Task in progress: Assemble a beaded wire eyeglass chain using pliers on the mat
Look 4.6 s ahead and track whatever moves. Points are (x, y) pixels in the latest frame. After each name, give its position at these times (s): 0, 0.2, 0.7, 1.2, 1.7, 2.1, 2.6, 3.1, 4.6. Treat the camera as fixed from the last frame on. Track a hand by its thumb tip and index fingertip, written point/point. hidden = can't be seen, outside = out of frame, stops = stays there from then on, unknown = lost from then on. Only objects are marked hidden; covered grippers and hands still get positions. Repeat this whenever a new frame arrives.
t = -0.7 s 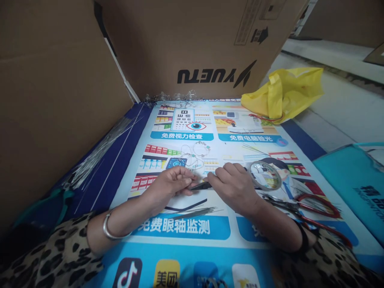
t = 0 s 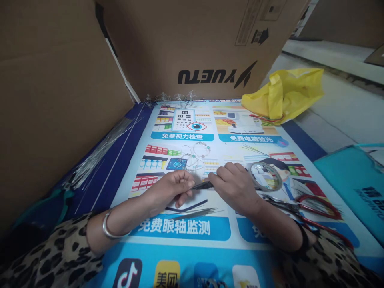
yellow-handled pliers: (205, 185) (206, 184) (205, 184) (204, 186) (203, 189) (202, 189) stops
left hand: (196, 181)/(193, 185) (195, 181)/(194, 183) (195, 181)/(193, 182) (196, 180)/(192, 181) (196, 181)/(192, 182) (192, 183)/(191, 184) (193, 183)/(192, 186) (193, 184)/(192, 186) (194, 189)/(196, 192)
right hand: (212, 178)/(215, 181) (213, 176)/(216, 180) (212, 179)/(213, 182) (211, 181)/(211, 183) (209, 183)/(211, 185) (209, 184)/(211, 187) (209, 183)/(212, 188) (209, 185)/(212, 188) (211, 186)/(211, 192)

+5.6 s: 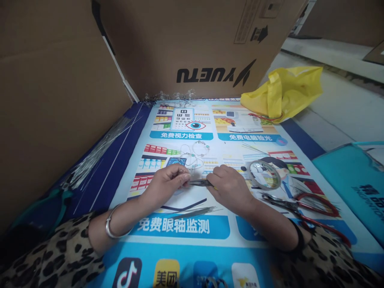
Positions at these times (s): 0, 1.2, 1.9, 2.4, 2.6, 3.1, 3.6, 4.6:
yellow-handled pliers: (204, 183) (205, 189) (205, 181) (198, 191) stops
thin bent silver wire piece: (190, 181) (194, 188) (189, 178) (185, 187) (185, 187) (187, 189) (187, 189) (188, 184)
left hand: (190, 175)/(190, 178) (187, 191)/(195, 193) (188, 173)/(188, 177) (190, 174)/(189, 181) (190, 174)/(189, 181) (192, 177)/(189, 185) (193, 177)/(188, 185) (191, 175)/(186, 182)
right hand: (207, 182)/(210, 184) (204, 191)/(208, 191) (204, 184)/(210, 184) (206, 187)/(209, 190) (205, 187)/(209, 190) (206, 186)/(208, 192) (206, 186)/(208, 191) (208, 189)/(209, 194)

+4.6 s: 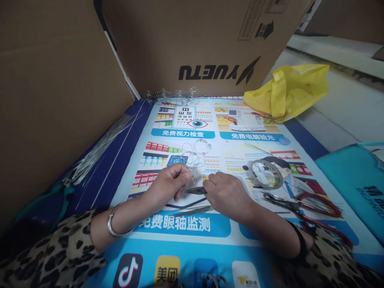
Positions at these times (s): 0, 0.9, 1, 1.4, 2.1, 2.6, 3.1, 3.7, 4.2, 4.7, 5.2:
yellow-handled pliers: (200, 190) (202, 191) (203, 190) (202, 191) (200, 190) (200, 191) (203, 192) (205, 194) (205, 183) (206, 181) (208, 176)
thin bent silver wire piece: (190, 182) (196, 187) (195, 186) (193, 185) (189, 185) (190, 185) (195, 189) (201, 194) (190, 175) (191, 178) (191, 171)
left hand: (193, 173)/(188, 181) (192, 182)/(194, 185) (192, 179)/(194, 184) (193, 178)/(193, 183) (193, 175)/(190, 182) (193, 177)/(191, 182) (193, 187)/(196, 190) (191, 195)/(197, 197) (189, 171)/(191, 174) (191, 175)/(191, 178) (192, 173)/(190, 175)
right hand: (209, 187)/(210, 192) (206, 192)/(206, 192) (206, 191)/(205, 191) (206, 190)/(205, 189) (207, 190)/(208, 191) (207, 193)/(208, 194) (203, 196)/(209, 196) (203, 197)/(210, 197) (204, 186)/(210, 188) (204, 185)/(210, 186) (204, 180)/(214, 185)

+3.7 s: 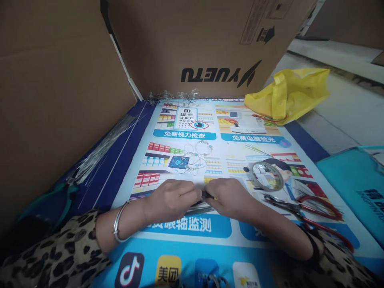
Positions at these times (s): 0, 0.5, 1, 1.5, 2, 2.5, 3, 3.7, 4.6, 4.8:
yellow-handled pliers: (206, 194) (206, 184) (207, 182) (209, 177) (208, 180) (207, 182) (222, 163) (218, 159) stops
thin bent silver wire piece: (202, 194) (191, 176) (192, 178) (193, 171) (193, 175) (193, 178) (182, 161) (187, 158) stops
left hand: (193, 195)/(199, 198) (190, 171)/(193, 174) (193, 175)/(192, 178) (193, 173)/(191, 176) (193, 176)/(190, 179) (198, 184)/(192, 178) (181, 157)/(179, 158) (185, 153)/(185, 153) (188, 158)/(187, 157) (188, 160)/(188, 158)
right hand: (203, 197)/(211, 198) (205, 187)/(211, 189) (205, 186)/(211, 187) (205, 181)/(215, 186) (205, 183)/(214, 186) (205, 186)/(214, 189) (215, 165)/(223, 174) (212, 161)/(219, 169) (212, 164)/(222, 172) (211, 164)/(221, 172)

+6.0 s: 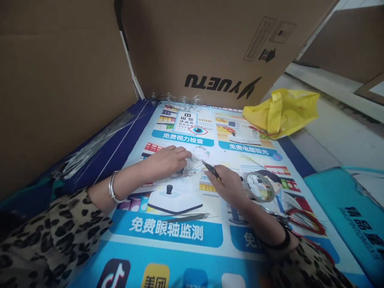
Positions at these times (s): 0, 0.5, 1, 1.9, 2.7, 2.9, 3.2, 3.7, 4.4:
thin bent silver wire piece: (189, 163) (188, 163) (185, 160) (189, 169) (193, 174) (193, 174) (192, 174) (192, 174) (200, 187)
left hand: (182, 165)/(183, 168) (182, 162)/(184, 165) (182, 158)/(183, 156) (188, 166)/(187, 168) (191, 170)/(187, 174) (190, 171)/(187, 175) (189, 170)/(187, 174) (188, 168)/(186, 171) (198, 181)/(202, 187)

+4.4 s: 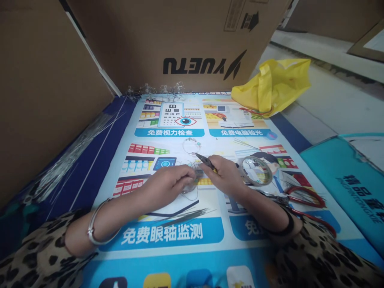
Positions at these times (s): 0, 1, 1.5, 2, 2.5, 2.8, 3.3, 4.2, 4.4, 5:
small silver wire loop: hidden hidden (187, 169) (181, 167) (188, 167) (189, 164) (183, 159) (186, 163) stops
left hand: (190, 178)/(194, 183) (186, 175)/(190, 176) (186, 164)/(187, 163) (171, 167)/(175, 163) (179, 175)/(184, 175) (178, 173)/(182, 175) (176, 161)/(175, 163) (182, 162)/(180, 160) (183, 164)/(181, 160) (183, 167)/(182, 165)

